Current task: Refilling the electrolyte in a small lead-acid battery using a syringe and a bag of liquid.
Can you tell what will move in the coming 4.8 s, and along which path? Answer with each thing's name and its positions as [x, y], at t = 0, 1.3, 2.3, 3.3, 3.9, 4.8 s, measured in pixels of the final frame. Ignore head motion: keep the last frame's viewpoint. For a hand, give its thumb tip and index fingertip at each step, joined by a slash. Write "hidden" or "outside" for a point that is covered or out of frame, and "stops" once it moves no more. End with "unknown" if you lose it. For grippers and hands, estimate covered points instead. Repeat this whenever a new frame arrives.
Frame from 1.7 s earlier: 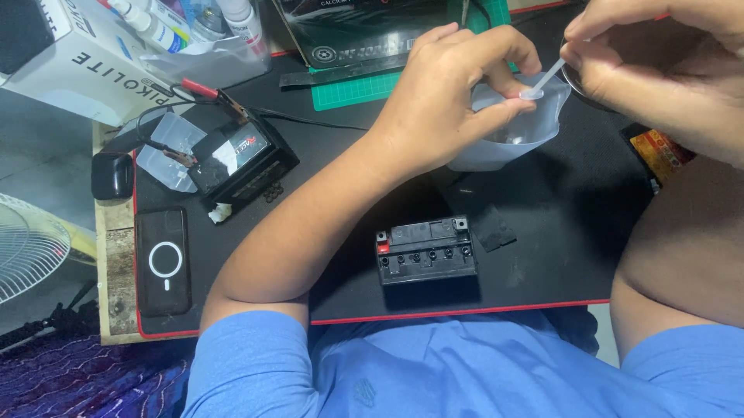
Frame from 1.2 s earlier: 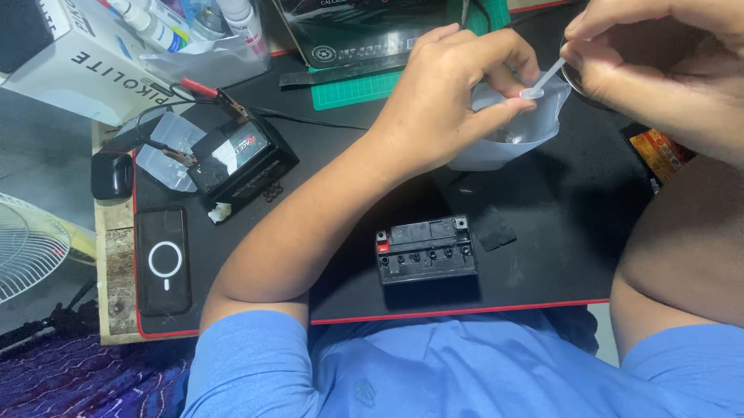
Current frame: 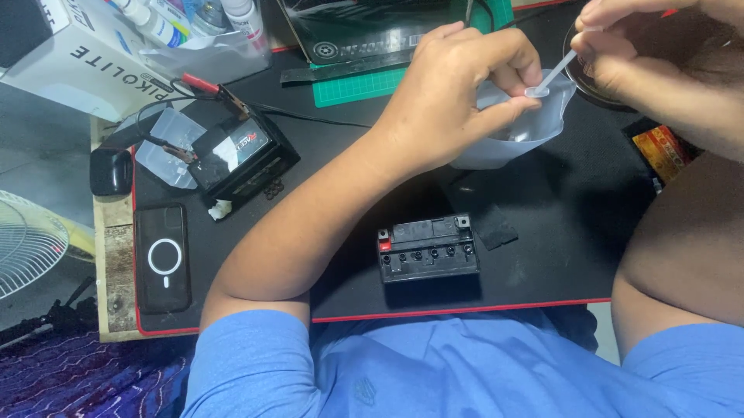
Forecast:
clear plastic syringe: [538, 91] [538, 91] [538, 91] [537, 90] [537, 90] [541, 46]
left hand: [533, 105]/[527, 85] [533, 105]/[526, 85] [531, 104]/[526, 85] [532, 105]/[526, 86] [530, 105]/[527, 84] [540, 62]/[527, 50]
right hand: [591, 58]/[588, 28] [587, 57]/[584, 31] [587, 60]/[584, 36] [581, 52]/[584, 35] [579, 50]/[584, 36] [542, 77]/[553, 11]

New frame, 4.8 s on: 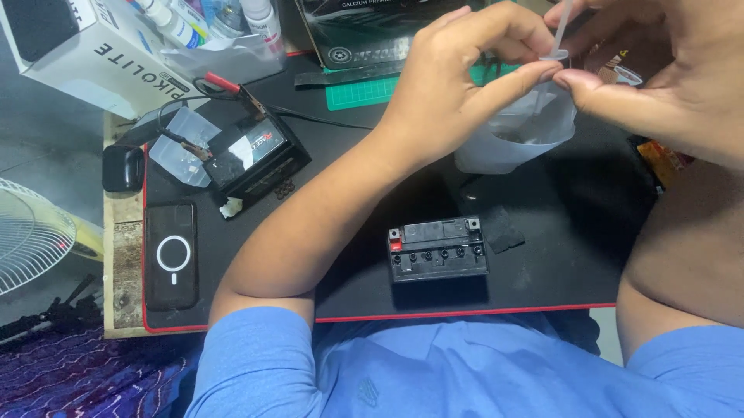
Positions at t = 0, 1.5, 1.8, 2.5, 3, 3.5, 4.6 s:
clear plastic syringe: [555, 56] [558, 38] [556, 38] [580, 144] [594, 207] [508, 225] [482, 243]
left hand: [556, 71]/[543, 59] [544, 45]/[553, 36] [543, 42]/[552, 35] unknown
right hand: [553, 85]/[566, 24] [545, 68]/[572, 27] [543, 58]/[563, 32] unknown

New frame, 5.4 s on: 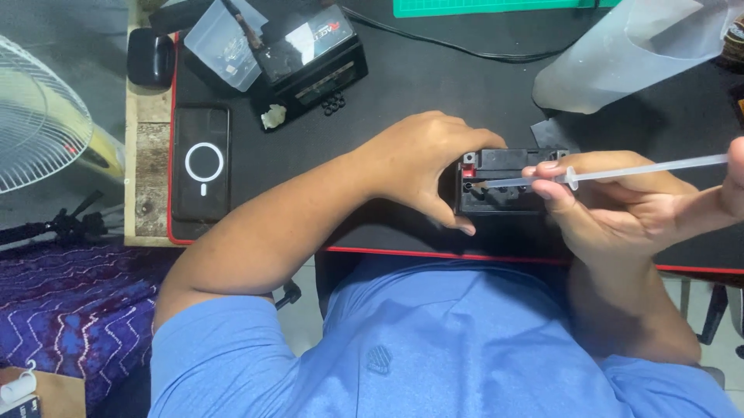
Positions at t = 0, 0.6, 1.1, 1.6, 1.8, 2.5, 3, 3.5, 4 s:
clear plastic syringe: [578, 176] [573, 174] [573, 175] [573, 176] [572, 176] [569, 178] [567, 179] [565, 179] [559, 180]
right hand: [537, 172]/[738, 151] [542, 168]/[725, 145] [542, 171]/[715, 150] [545, 169]/[695, 152] [544, 170]/[689, 154] [542, 175]/[671, 164] [541, 176]/[661, 167] [542, 178]/[654, 169] [546, 179]/[644, 167]

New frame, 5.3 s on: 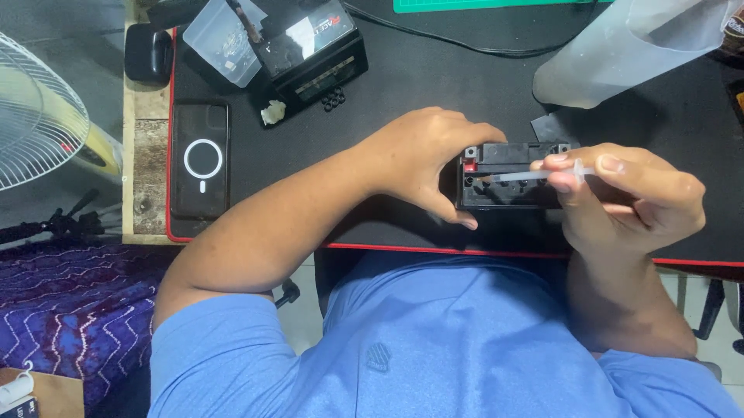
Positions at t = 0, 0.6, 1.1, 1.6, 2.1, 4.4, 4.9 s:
clear plastic syringe: [544, 174] [581, 161] [621, 107] [667, 43] outside outside outside
left hand: [473, 228]/[500, 151] [463, 241]/[508, 144] [541, 113]/[544, 26] outside outside outside outside
right hand: [557, 174]/[612, 170] [618, 152]/[683, 153] unknown

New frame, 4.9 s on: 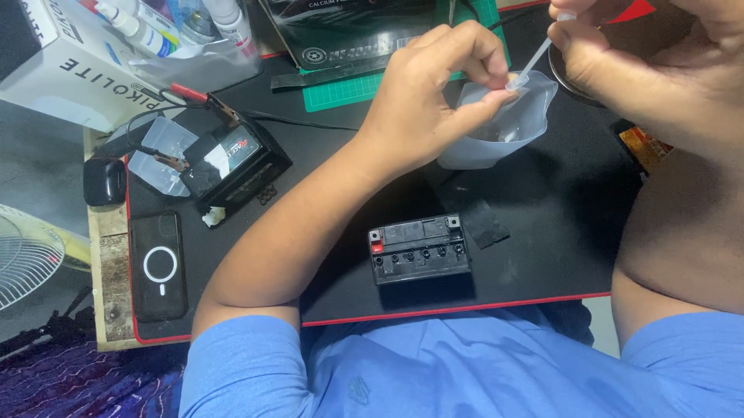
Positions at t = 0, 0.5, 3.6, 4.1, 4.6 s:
right hand: [553, 28]/[569, 10] [574, 45]/[575, 3] unknown

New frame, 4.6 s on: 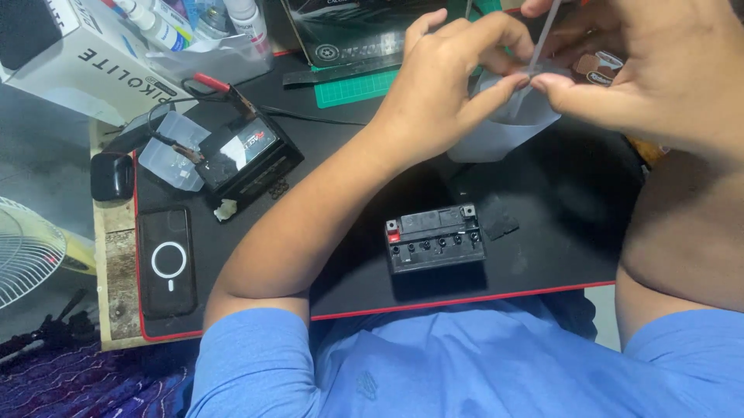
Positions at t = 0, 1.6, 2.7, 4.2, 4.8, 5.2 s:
clear plastic syringe: [531, 70] hidden [474, 233] [465, 237] stops
left hand: [521, 82]/[522, 60] [358, 147]/[361, 147] [379, 190]/[389, 188] [382, 194]/[394, 192] stops
right hand: [535, 82]/[535, 13] [629, 93]/[617, 101] [478, 224]/[573, 245] [457, 228]/[555, 239] [466, 226]/[560, 233] [466, 227]/[551, 238]

